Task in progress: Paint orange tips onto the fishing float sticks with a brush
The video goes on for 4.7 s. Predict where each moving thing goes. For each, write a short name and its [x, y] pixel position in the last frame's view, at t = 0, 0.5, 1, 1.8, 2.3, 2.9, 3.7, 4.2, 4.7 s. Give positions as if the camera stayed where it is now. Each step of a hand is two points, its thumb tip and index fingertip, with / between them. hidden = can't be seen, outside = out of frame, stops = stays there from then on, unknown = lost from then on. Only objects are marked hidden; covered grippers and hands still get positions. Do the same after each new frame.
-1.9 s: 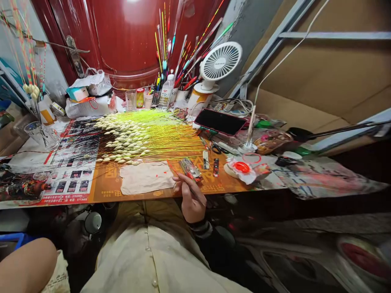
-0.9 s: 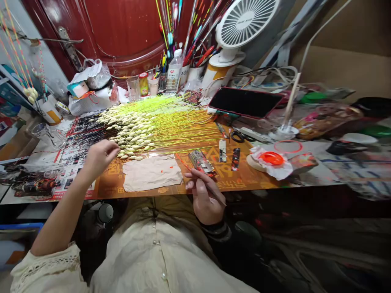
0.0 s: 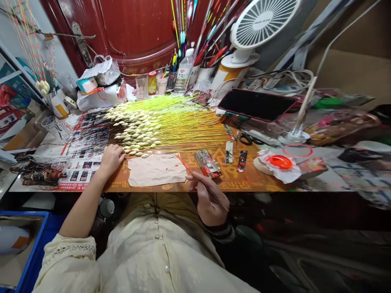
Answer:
thin paintbrush with orange tip: [198, 181] [194, 182] [192, 182] [185, 179] [186, 176] [190, 180] [186, 182] [190, 169] [225, 169]
fishing float with cream bulb and thin yellow stem: [145, 155] [145, 155] [139, 156] [109, 167] [132, 179] [132, 178] [127, 178] [133, 172] [140, 165]
left hand: [125, 154]/[124, 155] [119, 153]/[119, 154] [124, 159]/[123, 158] [100, 173]/[103, 170] [118, 183]/[122, 179] [96, 180]/[103, 173] [89, 180]/[98, 175] [140, 175]/[147, 166] [173, 167]/[178, 158]
right hand: [199, 185]/[194, 174] [195, 187]/[190, 175] [194, 189]/[188, 177] [187, 186]/[181, 176] [179, 183]/[178, 171] [185, 182]/[185, 171] [182, 183]/[180, 171] [186, 177]/[185, 163] [221, 177]/[221, 161]

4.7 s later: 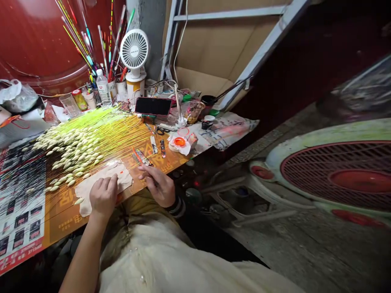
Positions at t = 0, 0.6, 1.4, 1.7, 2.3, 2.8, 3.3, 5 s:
thin paintbrush with orange tip: [148, 172] [207, 139] [209, 142] [217, 139] [215, 145] [172, 173] [166, 172] [170, 176]
right hand: [149, 178]/[143, 167] [205, 136]/[198, 139] [204, 141]/[198, 142] [212, 136]/[204, 139] [219, 142]/[208, 143] [171, 177]/[166, 171] [166, 178]/[160, 170] [168, 181]/[165, 172]

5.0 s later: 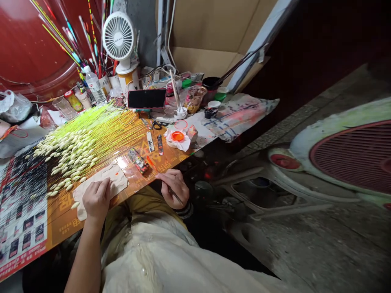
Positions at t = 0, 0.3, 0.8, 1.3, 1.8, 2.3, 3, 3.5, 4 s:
thin paintbrush with orange tip: [162, 178] [150, 183] [149, 181] [147, 182] [150, 183] [144, 188] [140, 189] [143, 189] [136, 193]
right hand: [162, 183]/[156, 175] [151, 188]/[145, 183] [150, 186]/[144, 180] [149, 188]/[143, 181] [150, 187]/[145, 179] [146, 194]/[140, 188] [144, 195]/[136, 188] [145, 194]/[138, 187] [140, 200]/[131, 193]

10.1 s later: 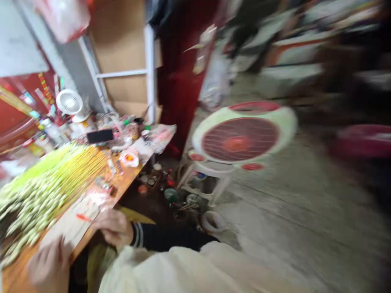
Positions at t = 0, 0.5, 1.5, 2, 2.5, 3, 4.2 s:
thin paintbrush with orange tip: [99, 224] [104, 227] [103, 227] [102, 227] [103, 228] [97, 236] [97, 241]
right hand: [99, 233]/[93, 236] [110, 234]/[98, 230] [108, 234]/[97, 227] [108, 234]/[97, 227] [108, 234]/[97, 228] [104, 241]/[91, 237] [102, 246]/[90, 242]

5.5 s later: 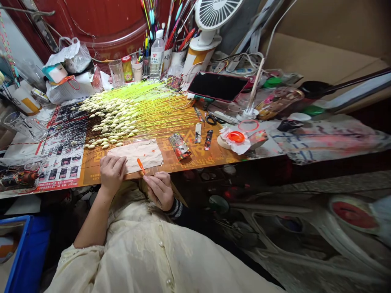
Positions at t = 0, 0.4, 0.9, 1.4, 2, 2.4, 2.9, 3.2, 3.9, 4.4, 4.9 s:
thin paintbrush with orange tip: [148, 179] [141, 180] [142, 179] [141, 182] [134, 181] [135, 181] [134, 182] [130, 183] stops
left hand: [125, 162]/[127, 158] [125, 163]/[126, 158] [124, 163]/[126, 158] [119, 164]/[120, 159] [118, 166]/[120, 160] [118, 165]/[119, 160] [116, 166]/[117, 159] stops
right hand: [148, 185]/[144, 177] [143, 185]/[136, 177] [143, 184]/[137, 176] [142, 187]/[137, 180] [136, 187]/[129, 179] [137, 187]/[130, 179] [137, 188]/[129, 181] [133, 187]/[125, 182] stops

